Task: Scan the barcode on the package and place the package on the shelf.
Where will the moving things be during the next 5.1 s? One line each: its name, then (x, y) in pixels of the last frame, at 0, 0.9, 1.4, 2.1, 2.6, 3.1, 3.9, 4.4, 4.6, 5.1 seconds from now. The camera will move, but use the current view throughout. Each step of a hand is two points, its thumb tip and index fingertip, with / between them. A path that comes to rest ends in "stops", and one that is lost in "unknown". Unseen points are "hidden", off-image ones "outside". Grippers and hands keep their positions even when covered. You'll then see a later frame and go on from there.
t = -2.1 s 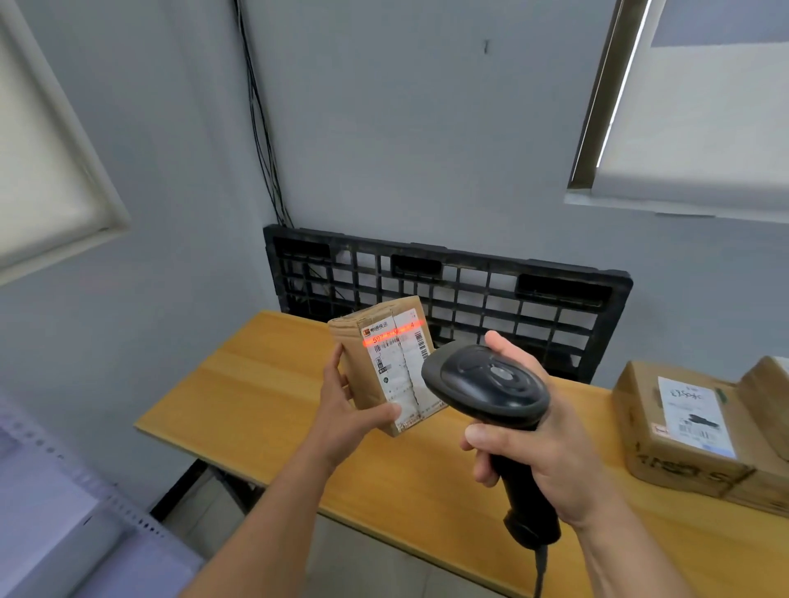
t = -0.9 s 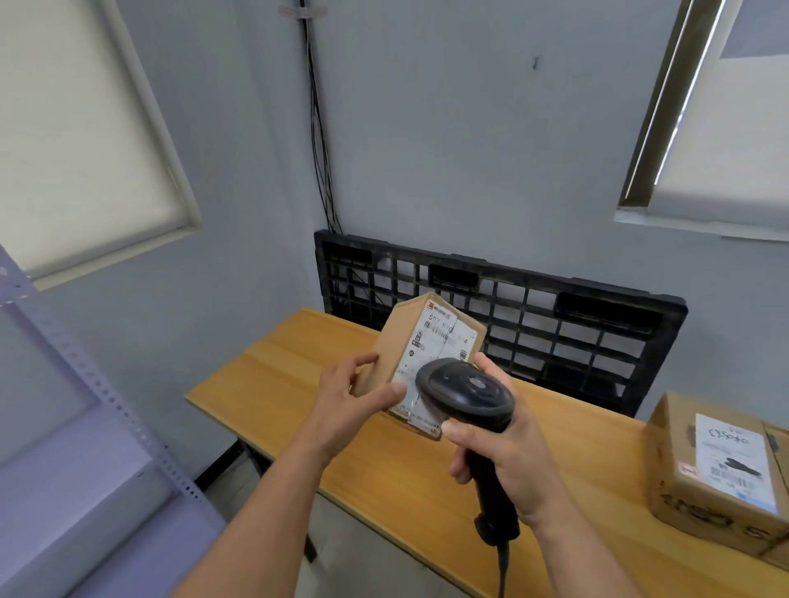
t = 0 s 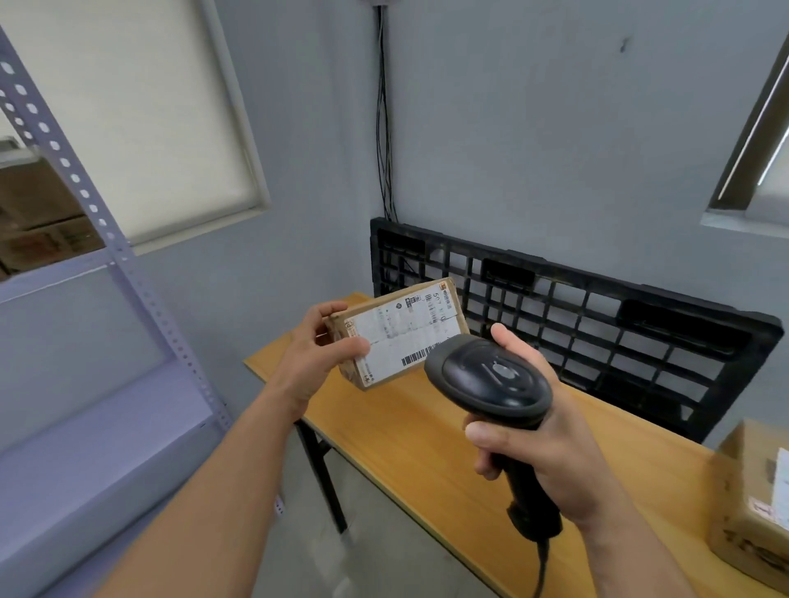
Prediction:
black handheld barcode scanner: (501, 409) (429, 472) outside hidden outside outside outside outside outside outside
small cardboard box with diamond sticker: (399, 333) (310, 373) (157, 420) outside outside outside outside outside outside outside
left hand: (370, 348)/(355, 310) (263, 425)/(240, 377) (36, 544)/outside unknown
right hand: (466, 446)/(489, 325) (395, 523)/(402, 382) outside/(90, 475) unknown

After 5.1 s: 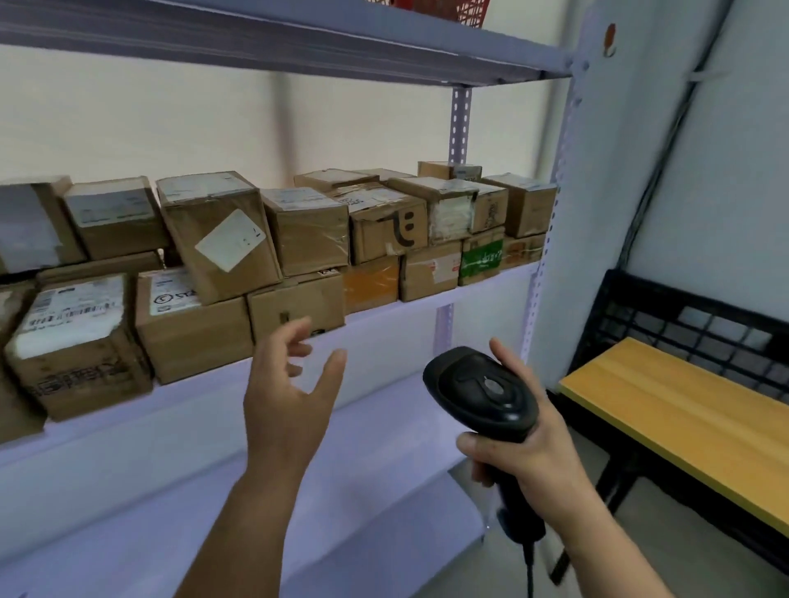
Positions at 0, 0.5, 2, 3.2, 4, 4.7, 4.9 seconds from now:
black handheld barcode scanner: (491, 419) (727, 499) outside hidden hidden outside outside
left hand: (341, 349)/(311, 319) (546, 453)/(520, 412) outside outside outside outside outside
right hand: (456, 454)/(484, 346) (675, 525)/(717, 409) outside unknown

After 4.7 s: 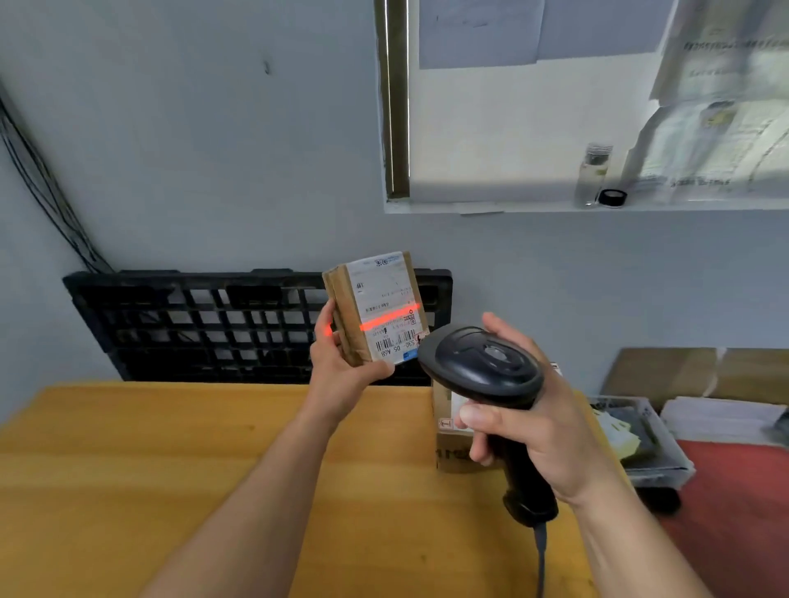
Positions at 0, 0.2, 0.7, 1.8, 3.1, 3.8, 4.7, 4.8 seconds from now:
black handheld barcode scanner: (494, 397) (485, 410) (504, 418) (545, 397) hidden hidden hidden hidden
small taped cardboard box with blue-marked label: (376, 309) (369, 311) (378, 302) (390, 311) outside hidden hidden hidden
left hand: (389, 369)/(337, 299) (381, 369)/(327, 298) (397, 362)/(338, 291) (413, 371)/(351, 297) unknown
right hand: (454, 421)/(478, 315) (450, 437)/(465, 327) (467, 441)/(482, 332) (511, 419)/(522, 318) unknown

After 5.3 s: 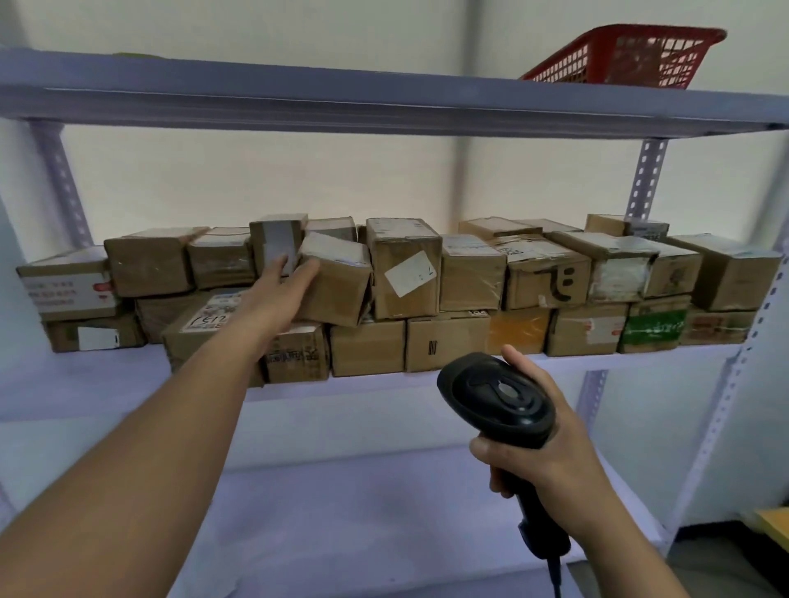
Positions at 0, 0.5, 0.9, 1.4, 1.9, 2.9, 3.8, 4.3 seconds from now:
black handheld barcode scanner: (507, 428) (495, 444) (538, 499) outside hidden hidden hidden hidden
small taped cardboard box with blue-marked label: (329, 279) (331, 279) (345, 290) stops
left hand: (315, 252)/(288, 247) (327, 297)/(292, 257) (387, 402)/(360, 359) (605, 596)/(593, 529) outside unknown
right hand: (472, 462)/(493, 350) (461, 471)/(490, 363) (497, 518)/(538, 414) outside outside unknown

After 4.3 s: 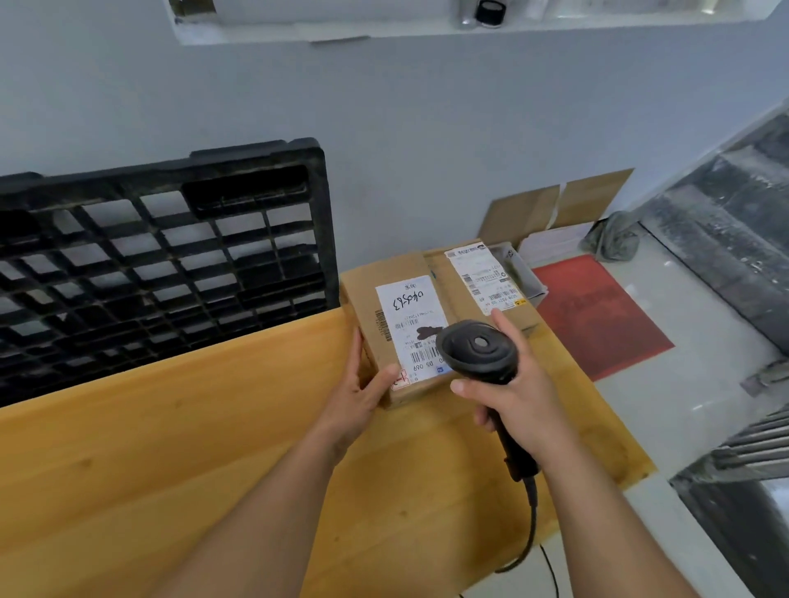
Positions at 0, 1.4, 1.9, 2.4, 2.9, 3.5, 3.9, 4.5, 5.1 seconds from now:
black handheld barcode scanner: (487, 376) outside hidden hidden hidden hidden hidden hidden hidden
cardboard box with handwritten number on label: (402, 325) (168, 472) outside hidden hidden hidden hidden hidden hidden
left hand: (400, 367)/(359, 322) outside/(21, 560) outside unknown
right hand: (450, 388)/(487, 308) outside unknown

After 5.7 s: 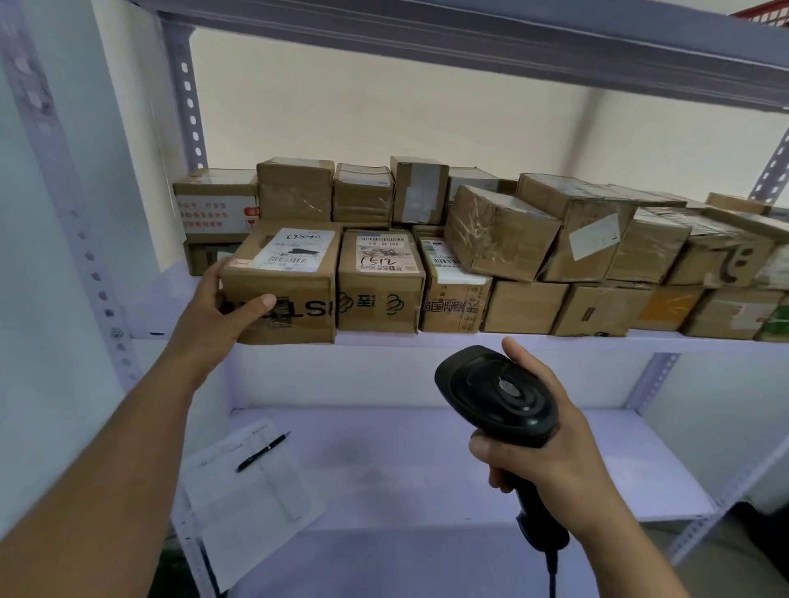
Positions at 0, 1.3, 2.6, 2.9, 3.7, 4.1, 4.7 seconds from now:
black handheld barcode scanner: (507, 424) outside hidden hidden hidden hidden hidden
left hand: (272, 292)/(234, 251) outside unknown
right hand: (470, 460)/(494, 343) outside unknown

